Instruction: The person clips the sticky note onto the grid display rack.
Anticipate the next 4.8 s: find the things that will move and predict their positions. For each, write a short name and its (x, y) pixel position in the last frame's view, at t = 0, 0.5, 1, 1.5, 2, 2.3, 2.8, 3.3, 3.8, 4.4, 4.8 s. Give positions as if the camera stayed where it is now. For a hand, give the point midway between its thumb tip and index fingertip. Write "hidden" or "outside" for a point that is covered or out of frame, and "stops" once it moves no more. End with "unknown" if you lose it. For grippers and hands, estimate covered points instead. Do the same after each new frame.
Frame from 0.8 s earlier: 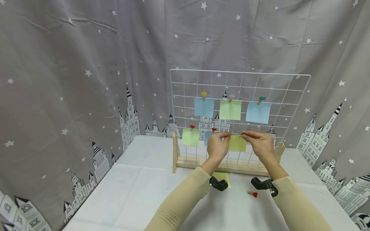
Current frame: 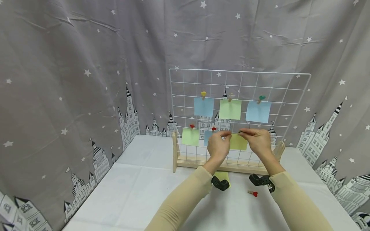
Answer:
left hand: (224, 133) (224, 132) (224, 132) (223, 134) (224, 137) (223, 138) (221, 141) (217, 147) (212, 153) (208, 157) (207, 161)
right hand: (233, 131) (232, 130) (232, 130) (233, 129) (235, 129) (236, 130) (236, 132) (236, 136) (236, 138) (236, 143) (235, 147)

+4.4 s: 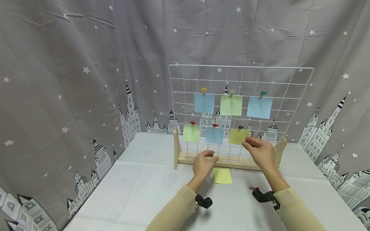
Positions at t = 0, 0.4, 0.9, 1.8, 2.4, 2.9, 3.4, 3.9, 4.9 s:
left hand: (210, 154) (208, 157) (207, 161) (209, 167) (209, 168) (209, 170) (208, 170) (209, 169) (212, 165)
right hand: (237, 140) (236, 143) (236, 149) (241, 158) (244, 167) (246, 170) (248, 174) (249, 178) (247, 184)

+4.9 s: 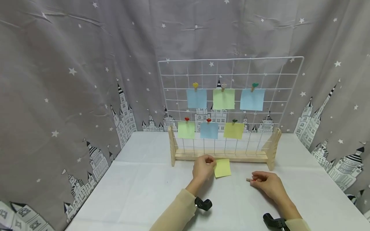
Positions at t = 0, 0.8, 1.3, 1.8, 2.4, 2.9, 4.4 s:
yellow sticky note: (222, 168) (225, 167) (226, 166) (228, 166) (230, 163) (233, 162) (243, 153)
red heart clip: (251, 180) (252, 181) (252, 180) (253, 177) (254, 172) (259, 162) (262, 137)
left hand: (208, 161) (211, 160) (212, 159) (214, 158) (217, 154) (221, 152) (230, 144)
right hand: (244, 178) (245, 182) (246, 180) (246, 176) (247, 170) (253, 160) (256, 135)

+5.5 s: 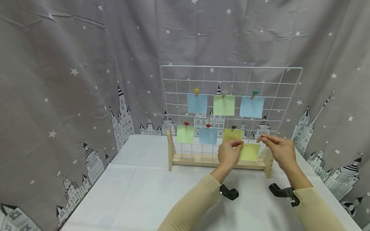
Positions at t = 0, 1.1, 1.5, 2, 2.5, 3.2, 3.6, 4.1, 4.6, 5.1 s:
yellow sticky note: (249, 152) (255, 145) (257, 143) (257, 141) stops
red heart clip: (260, 139) (260, 134) (260, 131) stops
left hand: (236, 142) (242, 135) (243, 133) (243, 131) (244, 131) (243, 131) (243, 130) (242, 132) (242, 134) (245, 136)
right hand: (254, 136) (254, 131) (254, 129) (254, 128) (252, 128) (250, 128) (250, 126) (252, 126) (252, 125) (251, 128)

